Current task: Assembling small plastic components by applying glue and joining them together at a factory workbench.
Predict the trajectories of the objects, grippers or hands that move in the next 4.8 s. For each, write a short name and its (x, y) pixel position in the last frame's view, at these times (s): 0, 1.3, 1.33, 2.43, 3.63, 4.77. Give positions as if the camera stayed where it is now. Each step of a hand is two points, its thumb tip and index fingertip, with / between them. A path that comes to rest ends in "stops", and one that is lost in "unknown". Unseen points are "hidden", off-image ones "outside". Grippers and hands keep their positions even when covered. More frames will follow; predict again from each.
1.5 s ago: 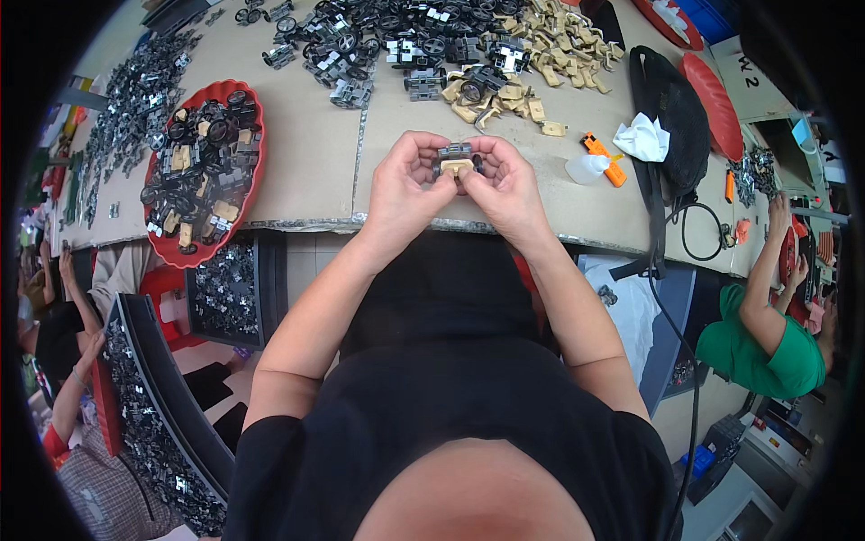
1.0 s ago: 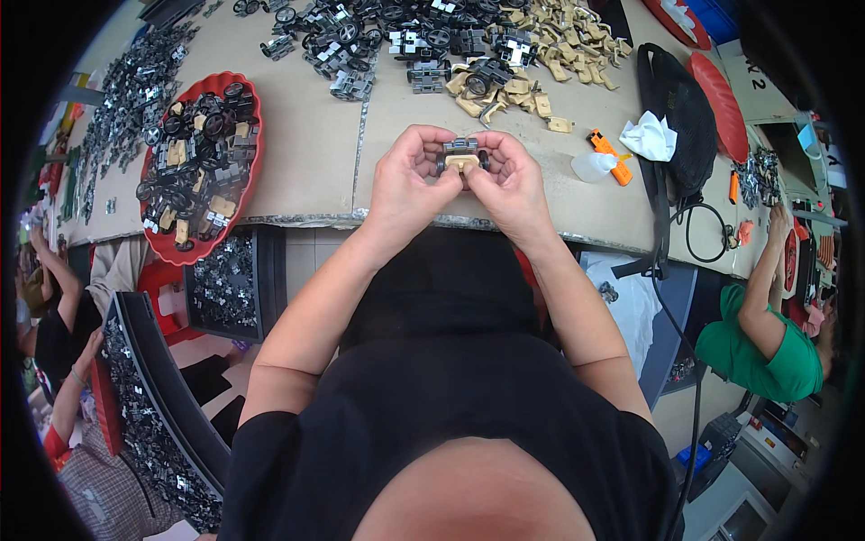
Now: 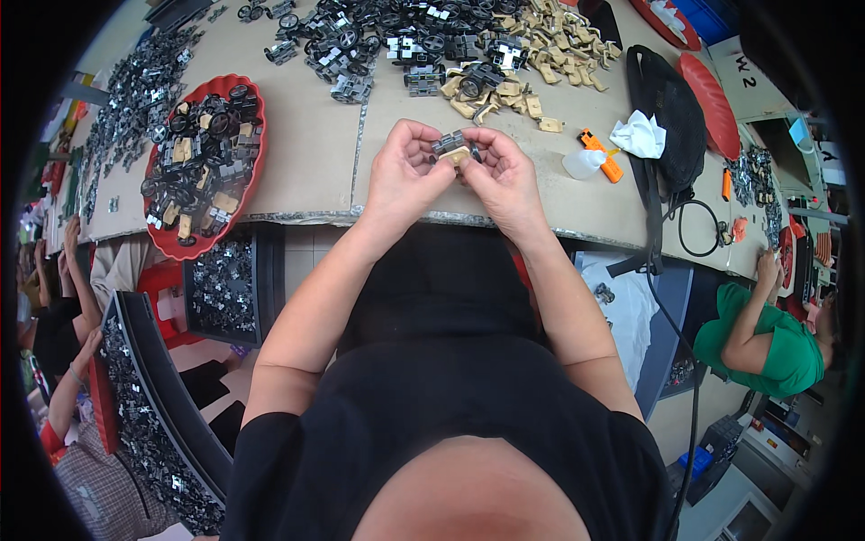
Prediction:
small glue bottle with yellow nozzle: (584, 164) (584, 164) (584, 164) (584, 164) (584, 164) (557, 135)
left hand: (448, 159)/(437, 135) (441, 134)/(454, 162) (441, 134)/(453, 162) (463, 164)/(455, 140) (474, 128)/(489, 120) (454, 157)/(455, 135)
right hand: (462, 158)/(462, 134) (478, 143)/(462, 138) (478, 143)/(463, 138) (473, 158)/(474, 137) (603, 183)/(632, 168) (569, 139)/(562, 125)

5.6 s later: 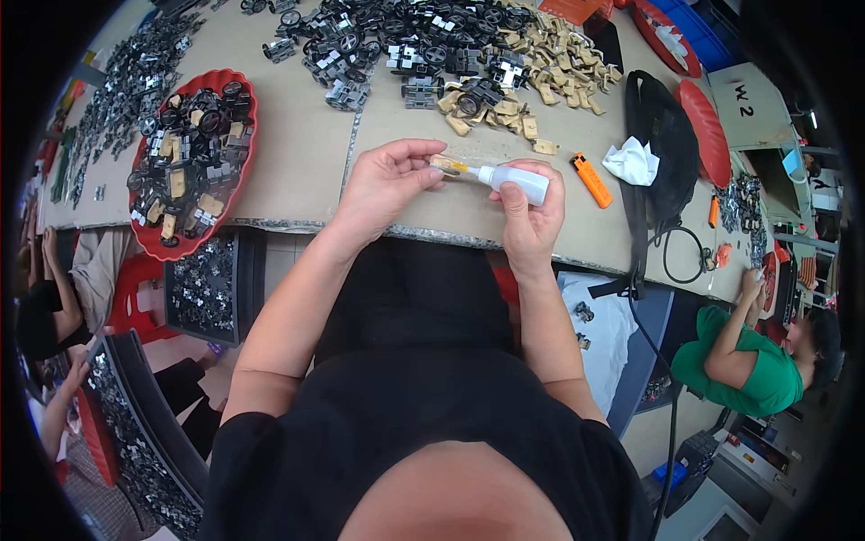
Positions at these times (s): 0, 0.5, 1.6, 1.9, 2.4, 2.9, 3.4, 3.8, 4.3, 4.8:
small glue bottle with yellow nozzle: (516, 181) (514, 181) (513, 186) (513, 187) (570, 172) (576, 177) stops
grey wheeled toy chassis: (347, 95) (347, 95) (347, 95) (347, 95) (347, 95) (347, 95) (347, 95) (344, 95) (424, 153) (428, 169)
tan plastic seat piece: (447, 164) (448, 164) (445, 163) (445, 162) (442, 159) (465, 171) (483, 185) (492, 182) (455, 161) (450, 162)
left hand: (440, 171)/(444, 147) (440, 172)/(444, 148) (438, 172)/(443, 147) (438, 171)/(442, 146) (436, 168)/(441, 145) (454, 175)/(462, 154) (464, 187)/(480, 164) (347, 109)/(331, 84) (423, 176)/(417, 160) (418, 170)/(425, 145)
right hand: (506, 182)/(518, 167) (500, 182)/(513, 169) (493, 187)/(513, 174) (494, 187)/(513, 173) (563, 172)/(577, 155) (576, 180)/(596, 170) (506, 197)/(470, 169) (516, 191)/(487, 166) (468, 168)/(454, 152) (463, 168)/(452, 154)

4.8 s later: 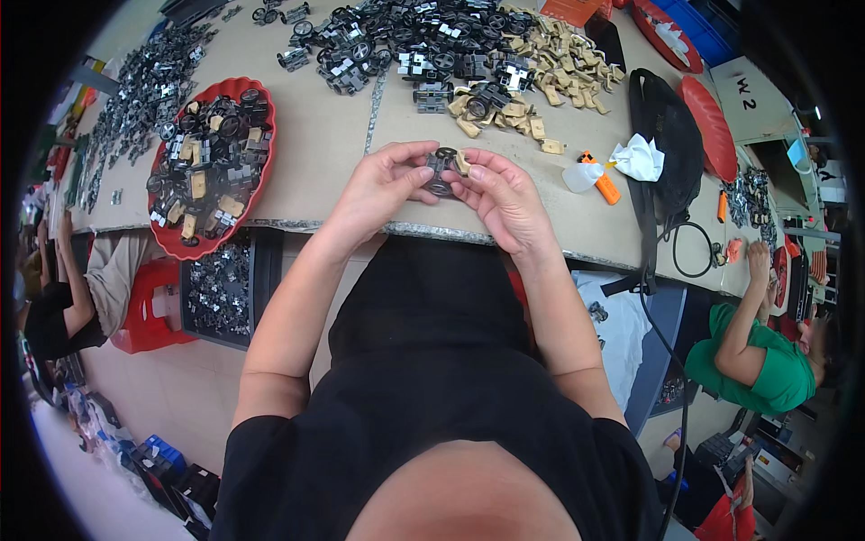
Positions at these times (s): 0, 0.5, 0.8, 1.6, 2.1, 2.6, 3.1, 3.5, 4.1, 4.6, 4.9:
grey wheeled toy chassis: (441, 170) (445, 176) (449, 172) (449, 175) (450, 176) (448, 177) (444, 176) (446, 186) (442, 194) (440, 191) (457, 184)
tan plastic seat piece: (461, 162) (461, 165) (467, 163) (457, 171) (456, 174) (453, 174) (446, 169) (449, 179) (443, 186) (443, 179) (457, 176)
left hand: (431, 171)/(437, 147) (440, 179)/(445, 151) (437, 178)/(439, 149) (444, 187)/(448, 155) (446, 187)/(446, 156) (443, 189)/(442, 157) (440, 189)/(432, 165) (431, 195)/(440, 165) (434, 200)/(436, 176) (422, 200)/(430, 180) (430, 201)/(448, 182)
right hand: (474, 167)/(463, 155) (474, 172)/(464, 152) (478, 173)/(470, 148) (474, 182)/(461, 158) (468, 180)/(460, 156) (465, 179)/(463, 160) (443, 201)/(444, 171) (451, 207)/(448, 177) (451, 206)/(451, 184) (457, 193)/(457, 161) (459, 183)/(452, 163)

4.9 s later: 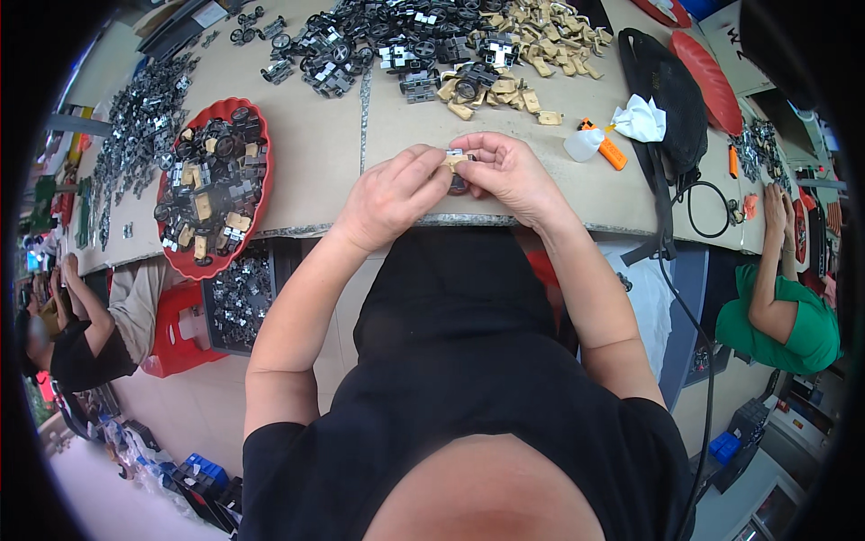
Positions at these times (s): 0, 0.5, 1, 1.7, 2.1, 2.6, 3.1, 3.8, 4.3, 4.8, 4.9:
left hand: (432, 189)/(445, 168) (454, 171)/(451, 142) (453, 177)/(449, 144) (450, 175)/(449, 148) (449, 174)/(448, 146) (450, 175)/(448, 143) (453, 177)/(449, 144) (432, 136)/(454, 161) (440, 147)/(454, 148) (450, 171)/(454, 144) (450, 174)/(455, 145)
right hand: (458, 168)/(450, 149) (463, 171)/(457, 144) (461, 178)/(459, 146) (459, 175)/(458, 145) (458, 174)/(458, 148) (458, 170)/(460, 144) (457, 178)/(460, 144) (473, 156)/(466, 150) (470, 163)/(465, 146) (464, 170)/(467, 147) (463, 172)/(466, 148)

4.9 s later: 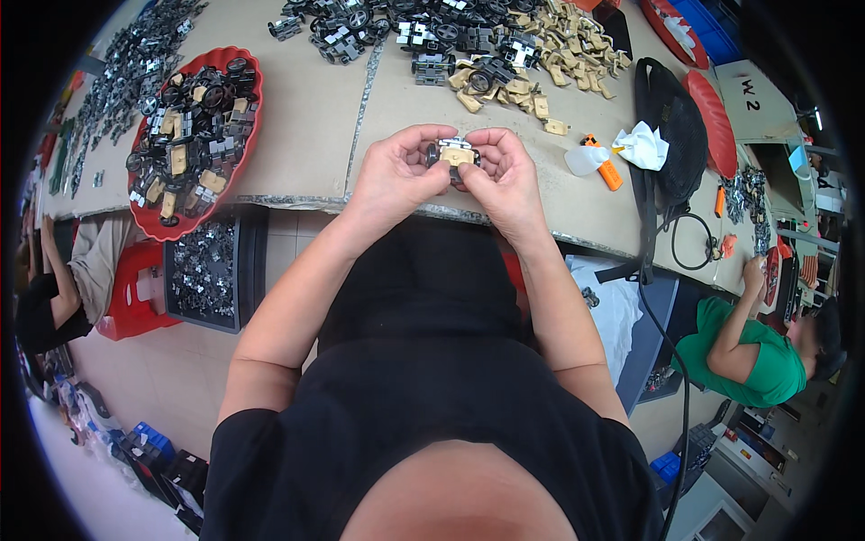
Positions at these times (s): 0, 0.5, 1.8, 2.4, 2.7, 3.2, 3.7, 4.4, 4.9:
grey wheeled toy chassis: (454, 151) (454, 154) (451, 154) (460, 153) (462, 151) (282, 90) hidden hidden hidden
tan plastic seat piece: (457, 156) (457, 158) (451, 159) (459, 141) (460, 140) (297, 85) hidden hidden hidden
tan plastic seat piece: (556, 127) (556, 127) (556, 127) (556, 127) (556, 127) (556, 127) (556, 127) (566, 119) (517, 112)
left hand: (448, 163)/(457, 135) (447, 166)/(456, 135) (443, 161)/(453, 142) (443, 130)/(457, 142) (444, 126)/(456, 146) (291, 99)/(271, 73) (268, 77)/(261, 61) (551, 132)/(574, 119) (522, 97)/(525, 100)
right hand: (460, 163)/(468, 140) (461, 166)/(468, 140) (455, 162)/(474, 138) (479, 145)/(475, 131) (483, 141)/(475, 134) (488, 147)/(480, 136) (479, 153)/(474, 142) (593, 174)/(619, 161) (595, 166)/(600, 151)

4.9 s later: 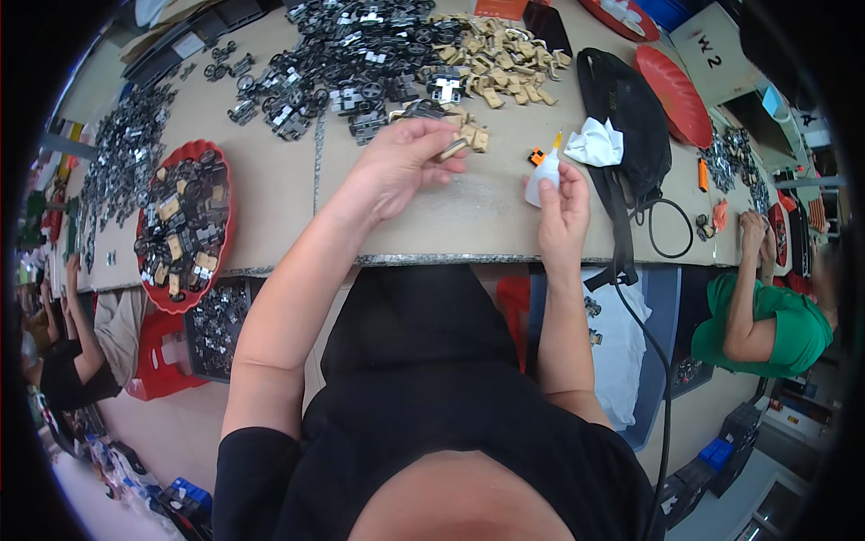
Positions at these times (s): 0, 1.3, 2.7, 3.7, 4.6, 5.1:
small glue bottle with yellow nozzle: (543, 180) (465, 196) (465, 198) (461, 204) (542, 171) (532, 174)
tan plastic seat piece: (453, 149) (406, 194) hidden (402, 194) (424, 193) (465, 185)
left hand: (453, 134)/(460, 134) (399, 203)/(402, 182) unknown
right hand: (545, 180)/(550, 162) (458, 198)/(469, 180) (452, 203)/(468, 186) (449, 206)/(467, 189) (535, 172)/(560, 157) (494, 185)/(456, 177)

